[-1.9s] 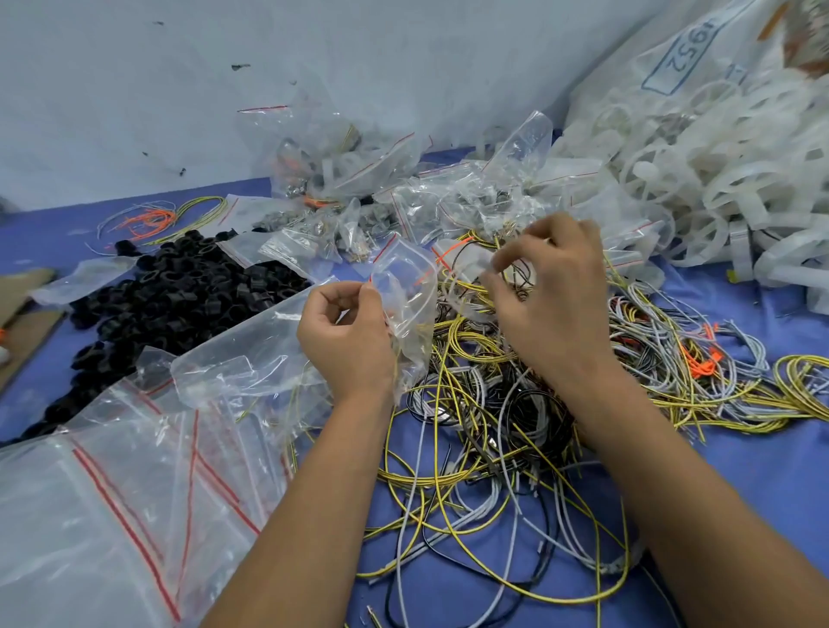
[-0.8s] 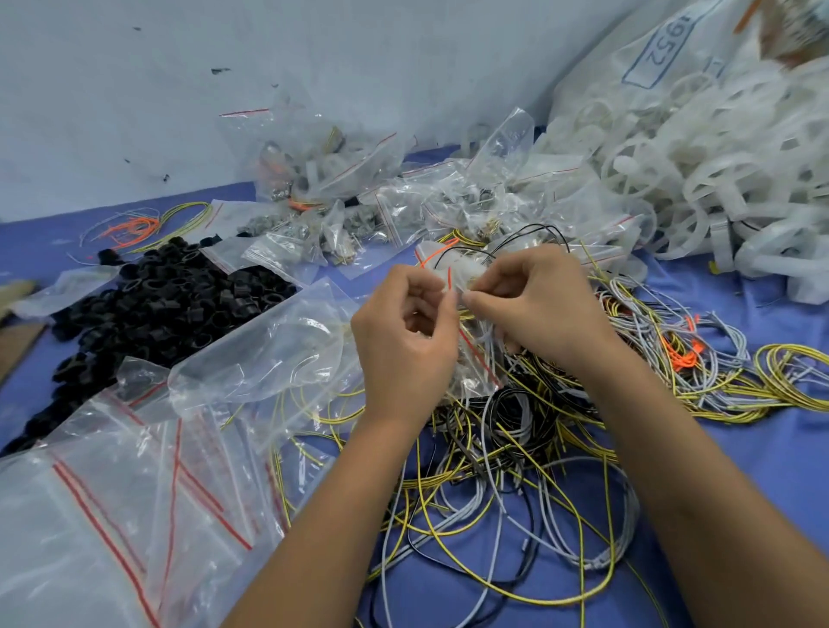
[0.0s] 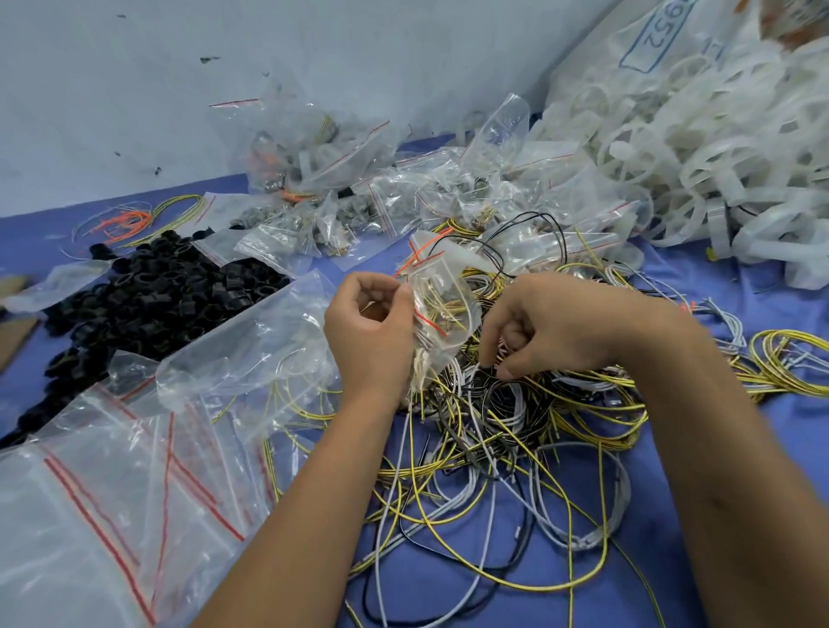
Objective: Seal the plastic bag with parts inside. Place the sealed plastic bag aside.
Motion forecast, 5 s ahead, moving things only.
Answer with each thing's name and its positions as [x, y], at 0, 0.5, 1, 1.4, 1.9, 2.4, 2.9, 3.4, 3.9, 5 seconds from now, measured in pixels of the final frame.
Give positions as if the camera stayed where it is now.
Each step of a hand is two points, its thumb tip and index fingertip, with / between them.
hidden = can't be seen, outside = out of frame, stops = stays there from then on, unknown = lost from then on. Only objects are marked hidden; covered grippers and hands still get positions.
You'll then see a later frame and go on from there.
clear zip bag with red seal: [425, 324] [425, 324] [418, 312] [422, 319] [437, 326] [444, 329] [476, 362] [366, 347] [432, 321] [428, 315]
small black wire coil: [509, 401] [512, 402] [500, 258] [576, 201] [564, 201] [518, 244] [482, 296] hidden hidden [414, 325]
left hand: [405, 287]/[399, 291] [405, 284]/[399, 289] [394, 285]/[391, 292] [397, 283]/[390, 290] [412, 282]/[407, 289] [420, 281]/[415, 290] [450, 281]/[446, 291] [474, 281]/[475, 291] [397, 243]/[400, 254] [397, 283]/[405, 258]
right hand: [492, 374]/[483, 366] [487, 392]/[484, 374] [492, 255]/[499, 248] [569, 201]/[595, 206] [570, 190]/[602, 201] [533, 233]/[544, 240] [493, 282]/[489, 285] [473, 310]/[465, 322] [455, 267]/[438, 280] [483, 219]/[459, 283]

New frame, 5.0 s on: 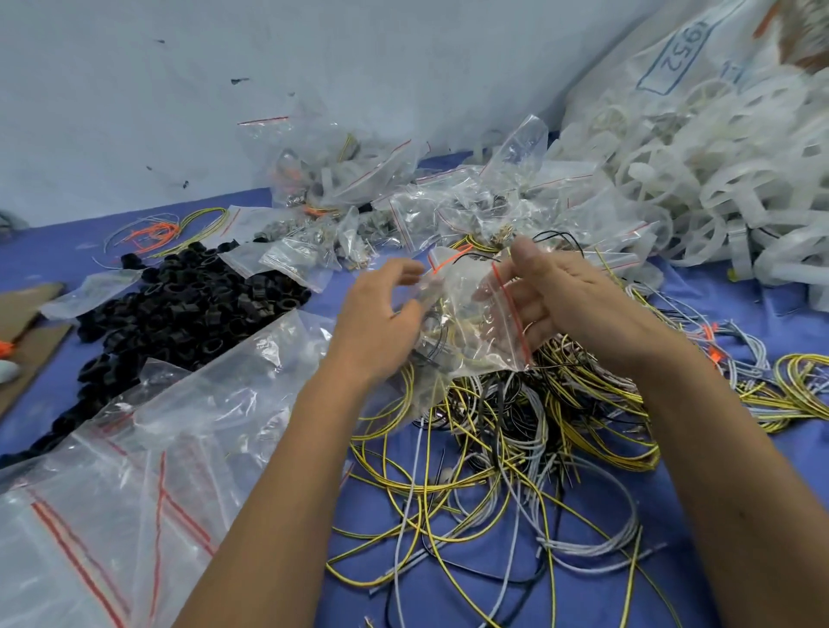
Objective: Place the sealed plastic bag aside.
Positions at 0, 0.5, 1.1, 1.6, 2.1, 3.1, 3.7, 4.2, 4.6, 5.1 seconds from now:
clear zip bag with red seal: [447, 330] [376, 343] [379, 314] [409, 351] [401, 376] [401, 376] [429, 363] [419, 371] [414, 356] [410, 381]
small black wire coil: [434, 339] [376, 356] [337, 408] [357, 419] [364, 422] [364, 422] [384, 425] [377, 425] [366, 419] [376, 428]
small black plastic ring: hidden hidden hidden hidden hidden [305, 321] [503, 256] [474, 293] [426, 343] [405, 358]
left hand: [419, 299]/[427, 274] [358, 302]/[380, 287] [357, 260]/[341, 237] [354, 270]/[355, 311] [255, 327]/[244, 315] [244, 305]/[233, 296] [427, 285]/[445, 237] [430, 285]/[436, 280] [450, 253]/[453, 244] [438, 326]/[437, 316]
right hand: [508, 240]/[482, 301] [542, 224]/[516, 262] [474, 243]/[444, 264] [488, 296]/[485, 283] [357, 286]/[345, 282] [305, 343]/[300, 320] [505, 265]/[489, 244] [481, 307]/[474, 294] [451, 298]/[447, 297] [428, 237]/[423, 239]

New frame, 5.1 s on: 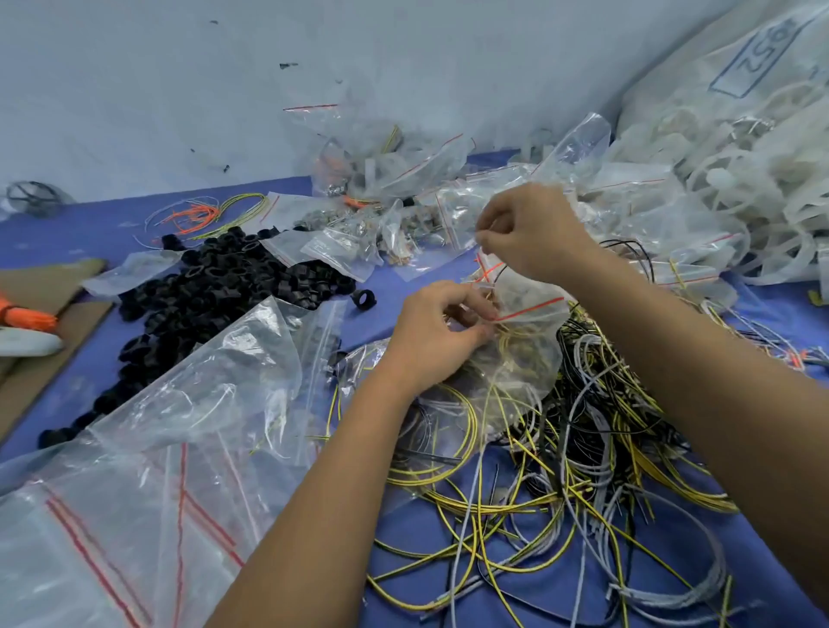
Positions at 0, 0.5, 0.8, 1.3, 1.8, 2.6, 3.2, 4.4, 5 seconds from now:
clear zip bag with red seal: [466, 388] [440, 390] [440, 390] [440, 390] [440, 390] [470, 373] [465, 390] [486, 388] [474, 377]
small black wire coil: [417, 434] [388, 429] [388, 429] [388, 429] hidden hidden hidden hidden hidden
small black plastic ring: [455, 362] [433, 372] [433, 372] [433, 372] hidden hidden hidden hidden hidden
small packet of metal hardware: [417, 236] [417, 236] [399, 243] [412, 260] [562, 237] [569, 298] [585, 257] [537, 372] [483, 379]
left hand: [490, 331]/[490, 320] [387, 304]/[405, 292] [386, 306]/[402, 296] [388, 304]/[401, 294] [469, 314]/[507, 273] [490, 285]/[504, 280] [487, 342]/[507, 333] [549, 304]/[560, 295] [518, 287]/[538, 279]
right hand: [483, 236]/[477, 237] [410, 286]/[397, 280] [406, 274]/[429, 256] [443, 272]/[418, 252] [606, 200]/[580, 210] [551, 305]/[543, 277] [577, 266]/[577, 234] [504, 349]/[490, 328] [502, 323]/[520, 340]

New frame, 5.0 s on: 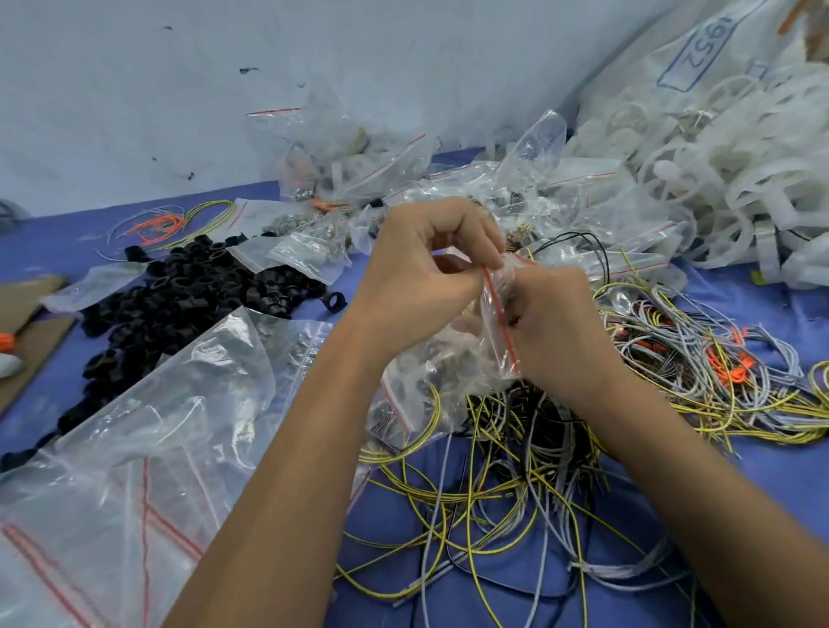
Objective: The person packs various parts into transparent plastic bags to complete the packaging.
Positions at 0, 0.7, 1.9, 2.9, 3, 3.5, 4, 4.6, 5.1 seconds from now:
clear zip bag with red seal: [427, 369] [492, 375] [510, 359] [486, 355] [490, 355] [508, 360] [460, 361] [504, 373] [508, 374]
small packet of metal hardware: [427, 369] [408, 360] hidden hidden hidden hidden hidden hidden hidden
white plastic spoked wheel: hidden hidden [609, 236] [504, 331] [492, 336] [487, 358] [426, 344] hidden hidden
left hand: [475, 281]/[490, 272] [524, 290]/[555, 279] [491, 282]/[558, 287] [513, 276]/[532, 267] [509, 271]/[538, 262] [522, 266]/[547, 256] [545, 299]/[569, 296] [526, 294]/[579, 303] [530, 298]/[579, 308]
right hand: [463, 317]/[480, 332] [591, 245]/[576, 241] [635, 244]/[634, 219] [517, 341]/[514, 293] [515, 356]/[510, 311] [525, 335]/[515, 340] [666, 295]/[669, 272] [715, 243]/[688, 244] [634, 268]/[642, 258]

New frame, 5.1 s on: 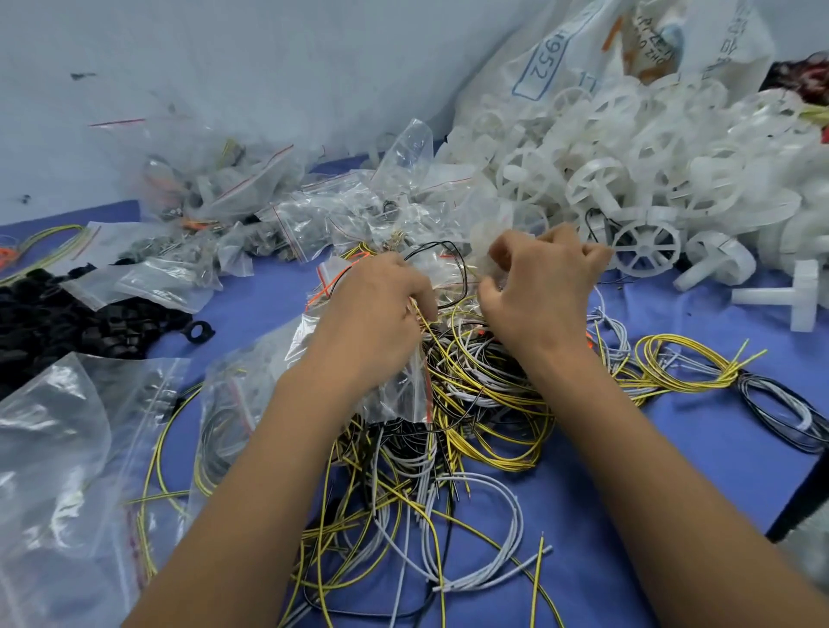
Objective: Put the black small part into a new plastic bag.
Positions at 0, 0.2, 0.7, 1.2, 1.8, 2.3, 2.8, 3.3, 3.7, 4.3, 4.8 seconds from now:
clear zip bag with red seal: [350, 395] [328, 386] [303, 370] [310, 361] [303, 377] [295, 378] [319, 322] [335, 360] [360, 408] [364, 420] [374, 425]
small packet of metal hardware: hidden hidden hidden hidden hidden hidden [314, 433] [324, 431] [370, 467] [367, 484] [358, 476]
white plastic spoked wheel: hidden hidden [282, 385] [283, 395] [283, 406] [275, 407] [331, 375] [331, 365] [359, 401] [360, 411] [361, 397]
white plastic spoked wheel: [499, 240] [498, 210] [367, 294] [337, 345] [315, 353] [308, 353] [336, 299] [326, 300] [335, 356] [334, 356] [329, 353]
left hand: [389, 309]/[436, 314] [369, 314]/[416, 319] [336, 266]/[342, 255] [378, 260]/[379, 254] [354, 259]/[344, 269] [344, 272]/[346, 323] [225, 281]/[254, 262] [287, 302]/[266, 312] [240, 276]/[275, 277] [239, 317]/[235, 343] [340, 287]/[340, 279]
right hand: [485, 270]/[492, 260] [496, 244]/[501, 231] [399, 308]/[391, 292] [367, 327]/[358, 327] [358, 351]/[337, 337] [340, 395]/[327, 360] [365, 216]/[358, 208] [341, 229]/[355, 265] [344, 279]/[360, 250] [377, 275]/[387, 252] [349, 294]/[354, 285]

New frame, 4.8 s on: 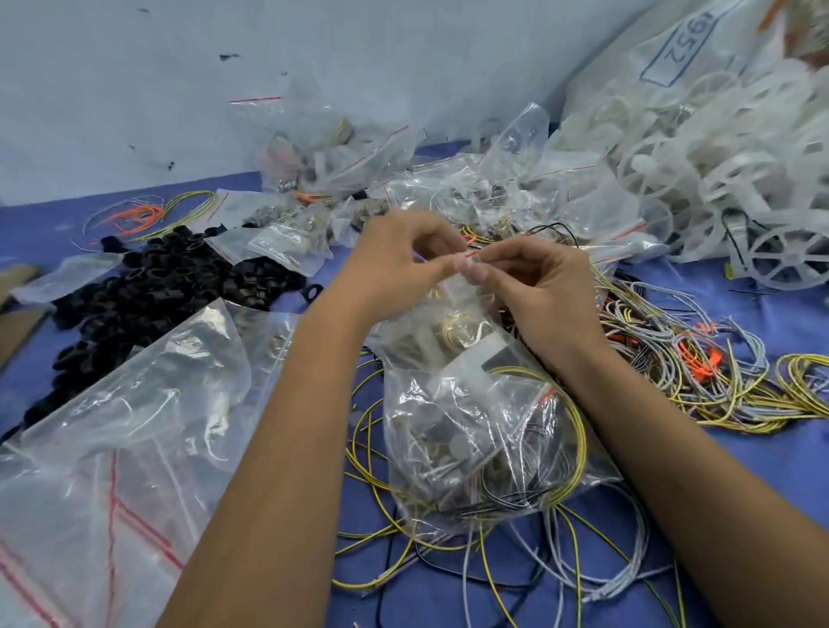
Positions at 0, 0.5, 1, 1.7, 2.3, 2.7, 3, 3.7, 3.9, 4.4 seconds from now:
left hand: [461, 263]/[461, 256] [467, 272]/[465, 270] [458, 279]/[454, 277] [465, 283]/[460, 283] [450, 285]/[449, 282] [441, 280]/[438, 281] [436, 281]/[433, 284] [446, 279]/[443, 285] [438, 295]/[428, 274] [433, 280]/[433, 278]
right hand: [469, 271]/[475, 263] [475, 263]/[478, 267] [480, 263]/[480, 269] [474, 268]/[476, 280] [475, 264]/[477, 276] [477, 261]/[480, 274] [479, 258]/[482, 272] [503, 243]/[501, 254] [508, 241]/[509, 249] [493, 249]/[491, 258]

